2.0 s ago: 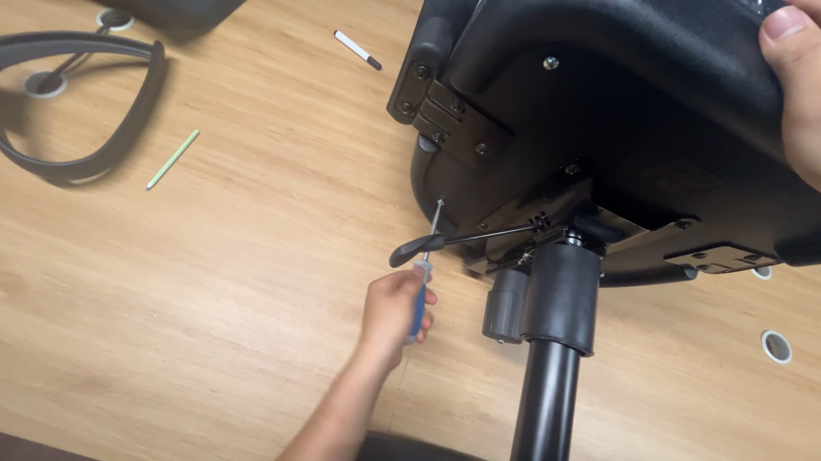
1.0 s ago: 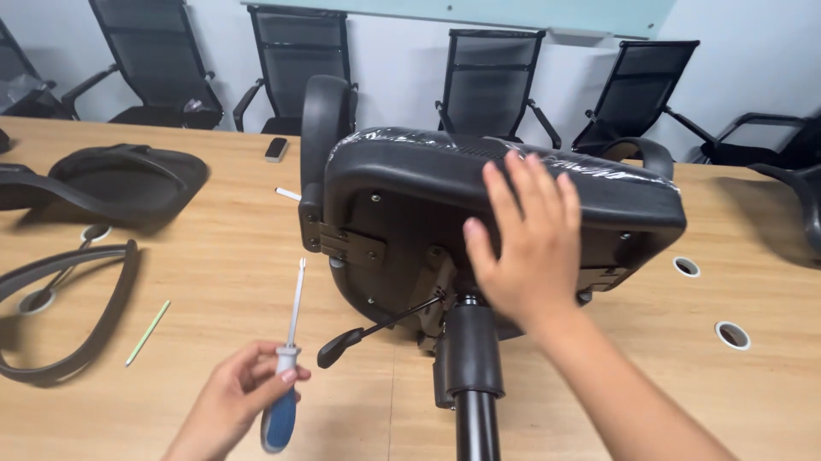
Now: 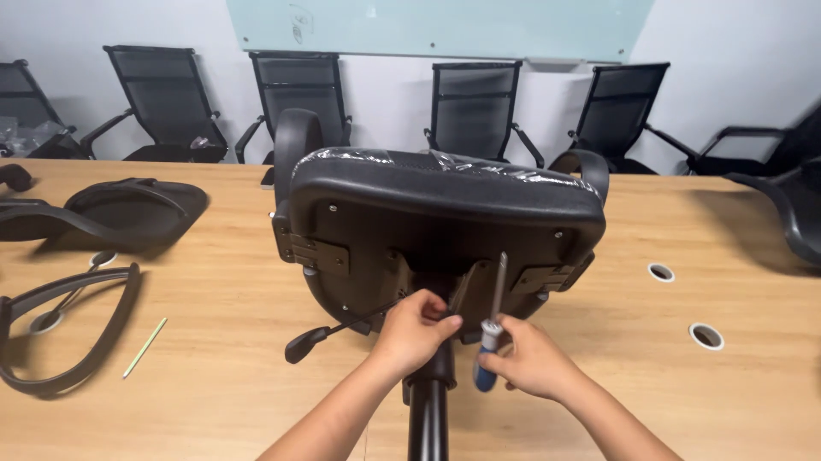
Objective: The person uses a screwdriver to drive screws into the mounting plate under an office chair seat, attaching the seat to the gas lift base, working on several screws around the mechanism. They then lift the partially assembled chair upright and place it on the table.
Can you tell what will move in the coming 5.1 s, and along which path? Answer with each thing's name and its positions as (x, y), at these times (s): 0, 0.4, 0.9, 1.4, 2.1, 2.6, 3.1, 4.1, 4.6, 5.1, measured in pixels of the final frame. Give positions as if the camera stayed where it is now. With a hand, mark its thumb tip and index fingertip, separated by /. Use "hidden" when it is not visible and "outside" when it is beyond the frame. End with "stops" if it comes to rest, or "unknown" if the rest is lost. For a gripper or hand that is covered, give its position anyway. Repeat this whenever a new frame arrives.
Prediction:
blue and grey screwdriver: (491, 328) (576, 362) (617, 366) (597, 372) (557, 367) stops
left hand: (459, 321)/(441, 311) (446, 332)/(409, 320) (465, 325)/(429, 326) (463, 330)/(434, 332) (457, 338)/(431, 338) (446, 449)/(415, 433) (449, 415)/(420, 382) (362, 237)/(348, 252) (386, 237)/(383, 243) (379, 238)/(361, 252)
right hand: (479, 357)/(482, 331) (538, 397)/(536, 376) (550, 421)/(543, 394) (554, 460)/(567, 459) (535, 409)/(555, 404) (447, 302)/(436, 317) (440, 310)/(421, 335) (448, 308)/(439, 325) (493, 263)/(487, 266) (462, 290)/(467, 305)

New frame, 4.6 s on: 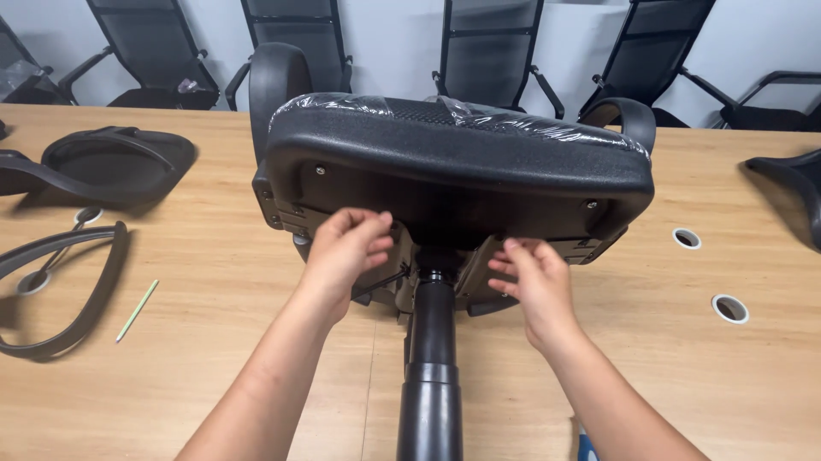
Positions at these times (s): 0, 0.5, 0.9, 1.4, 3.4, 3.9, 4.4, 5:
black mesh-back office chair with plastic-wrapped seat: (452, 205) (452, 205) (455, 207) (467, 208) hidden hidden (469, 255) outside
left hand: (384, 215)/(382, 219) (377, 215)/(359, 227) (408, 290)/(384, 312) (397, 271)/(384, 298) unknown
right hand: (510, 243)/(502, 245) (472, 272)/(477, 286) (431, 290)/(422, 311) (423, 294)/(419, 316) unknown

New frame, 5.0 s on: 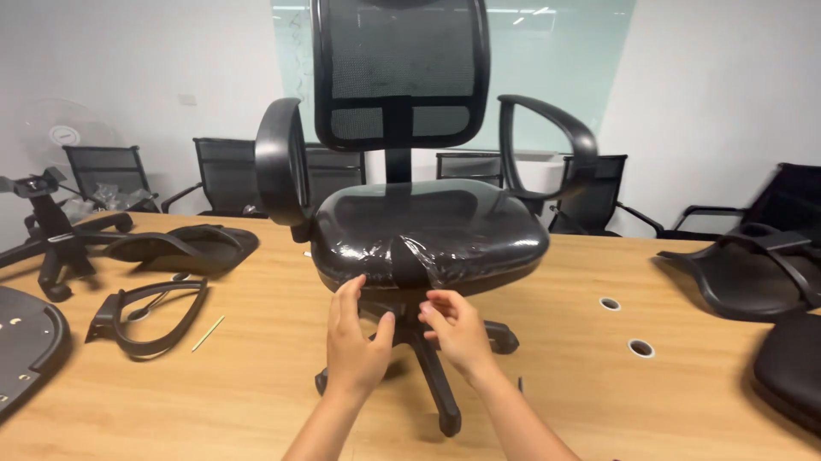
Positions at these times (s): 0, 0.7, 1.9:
left hand: (389, 314)/(361, 277) (402, 350)/(376, 298) (423, 390)/(393, 312)
right hand: (428, 308)/(429, 297) (470, 328)/(474, 298) (490, 382)/(495, 308)

